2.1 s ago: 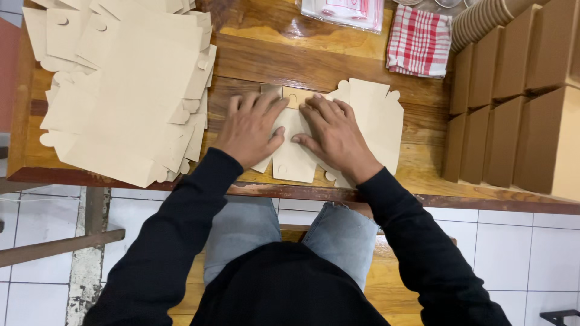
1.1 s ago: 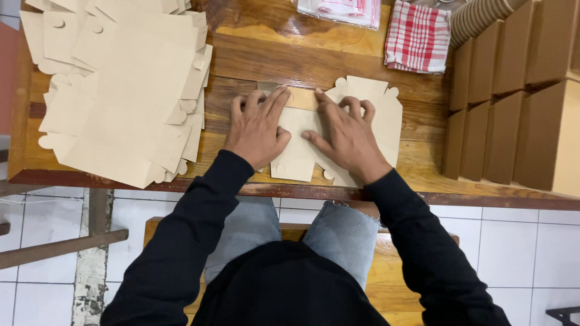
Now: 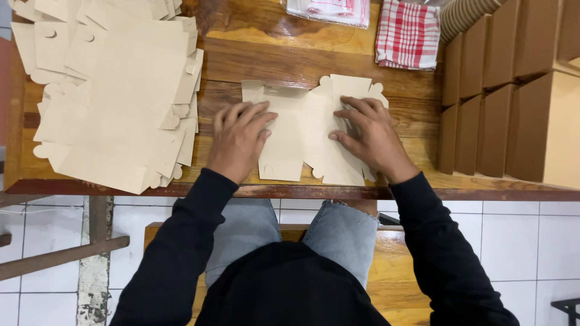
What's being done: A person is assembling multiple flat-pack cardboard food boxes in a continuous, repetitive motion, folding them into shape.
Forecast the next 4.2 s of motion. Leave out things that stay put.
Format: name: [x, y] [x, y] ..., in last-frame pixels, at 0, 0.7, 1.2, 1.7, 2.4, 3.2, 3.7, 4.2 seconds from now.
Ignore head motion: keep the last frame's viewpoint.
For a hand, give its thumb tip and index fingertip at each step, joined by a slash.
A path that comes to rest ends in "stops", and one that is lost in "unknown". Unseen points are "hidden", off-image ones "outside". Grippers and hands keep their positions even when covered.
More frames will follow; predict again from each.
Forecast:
left hand: [266, 133]/[275, 119] [303, 150]/[308, 106] [308, 134]/[315, 96] [307, 127]/[315, 97] [305, 126]/[313, 96] [306, 125]/[315, 97] [306, 126]/[313, 96] [315, 134]/[328, 116]
right hand: [334, 136]/[334, 115] [329, 137]/[323, 105] [324, 138]/[322, 116] [315, 128]/[317, 104] [323, 120]/[325, 104] [324, 120]/[327, 103] [334, 127]/[334, 103] [350, 128]/[356, 75]

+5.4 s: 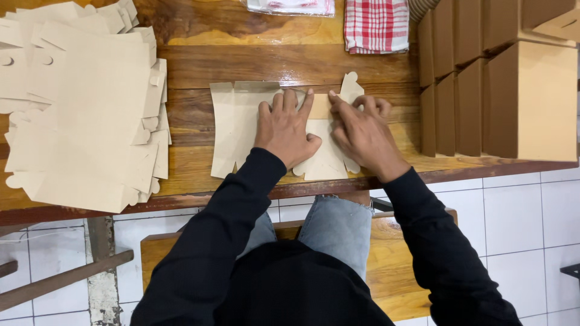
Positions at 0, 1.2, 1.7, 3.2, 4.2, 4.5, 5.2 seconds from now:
left hand: [310, 142]/[311, 95] [306, 141]/[310, 96] [309, 143]/[316, 125] [342, 127]/[345, 96] [342, 125]/[344, 95] [339, 129]/[344, 97] [307, 141]/[315, 121]
right hand: [336, 124]/[331, 111] [337, 129]/[353, 93] [335, 132]/[362, 100] [343, 130]/[352, 98] [344, 130]/[362, 95] [341, 129]/[378, 91] [340, 129]/[370, 122]

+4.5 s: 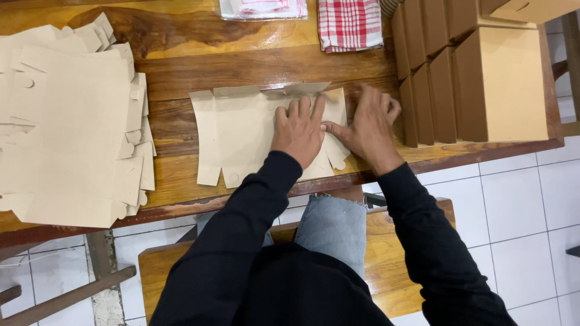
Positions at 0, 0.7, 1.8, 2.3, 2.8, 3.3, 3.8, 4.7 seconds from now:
flat die-cut cardboard box blank: [273, 135] [271, 133] [279, 138] [297, 132] stops
left hand: [321, 127]/[322, 96] [290, 141]/[296, 121] [298, 184]/[279, 148] [342, 220]/[323, 192] [238, 135]/[234, 118] [237, 140]/[223, 100] [234, 137]/[228, 93] [234, 128]/[230, 122]
right hand: [322, 127]/[355, 87] [321, 127]/[350, 118] [283, 130]/[295, 110] [270, 145]/[271, 121] [287, 166]/[269, 149] [286, 167]/[270, 151] [285, 168]/[267, 151] [256, 134]/[243, 113]

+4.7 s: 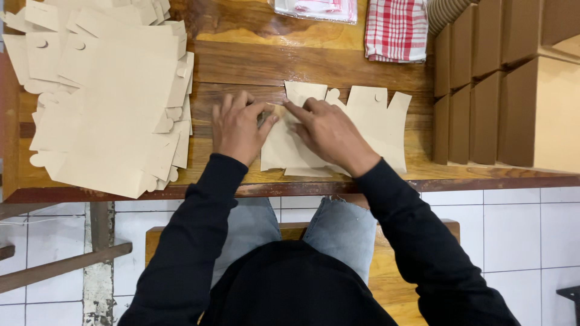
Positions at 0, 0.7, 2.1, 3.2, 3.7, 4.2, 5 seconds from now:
left hand: [273, 119]/[270, 113] [277, 122]/[272, 105] [291, 134]/[293, 132] [287, 137]/[301, 114] [287, 138]/[294, 112] [287, 138]/[293, 112] [285, 138]/[288, 119]
right hand: [295, 128]/[285, 106] [293, 129]/[280, 109] [323, 142]/[326, 93] [312, 133]/[303, 109] [314, 136]/[309, 112] [317, 137]/[319, 113] [330, 139]/[323, 115]

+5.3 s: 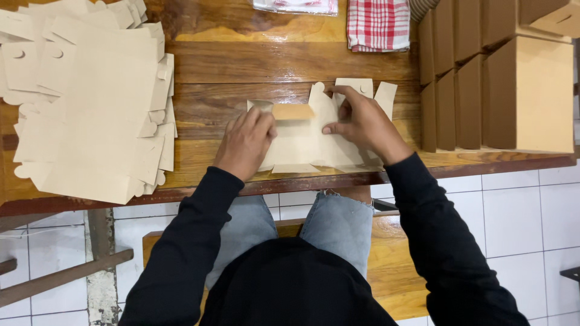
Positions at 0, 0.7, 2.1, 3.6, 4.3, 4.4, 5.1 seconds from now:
left hand: [270, 138]/[269, 134] [304, 136]/[314, 113] [308, 133]/[310, 110] [311, 136]/[321, 117] [342, 131]/[351, 100] stops
right hand: [327, 134]/[332, 92] [317, 140]/[328, 115] [338, 119]/[330, 110] [350, 135]/[357, 83] [352, 137]/[360, 121] [351, 136]/[355, 104] [351, 132]/[352, 104]

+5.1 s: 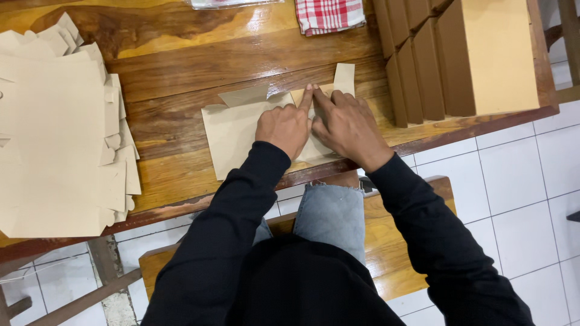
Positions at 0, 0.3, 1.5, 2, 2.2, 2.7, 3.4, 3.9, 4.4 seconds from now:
left hand: [307, 121]/[309, 89] [305, 120]/[307, 89] [306, 124]/[303, 92] [307, 128]/[323, 106] [312, 127]/[322, 112] [336, 121]/[340, 89] [335, 121]/[334, 85] [330, 121]/[337, 87] [325, 122]/[327, 52]
right hand: [315, 122]/[313, 92] [317, 117]/[315, 91] [332, 110]/[332, 81] [336, 110]/[353, 64] [342, 115]/[351, 91] [345, 116]/[346, 93] [351, 115]/[351, 86] [348, 113]/[359, 83] [354, 120]/[351, 92]

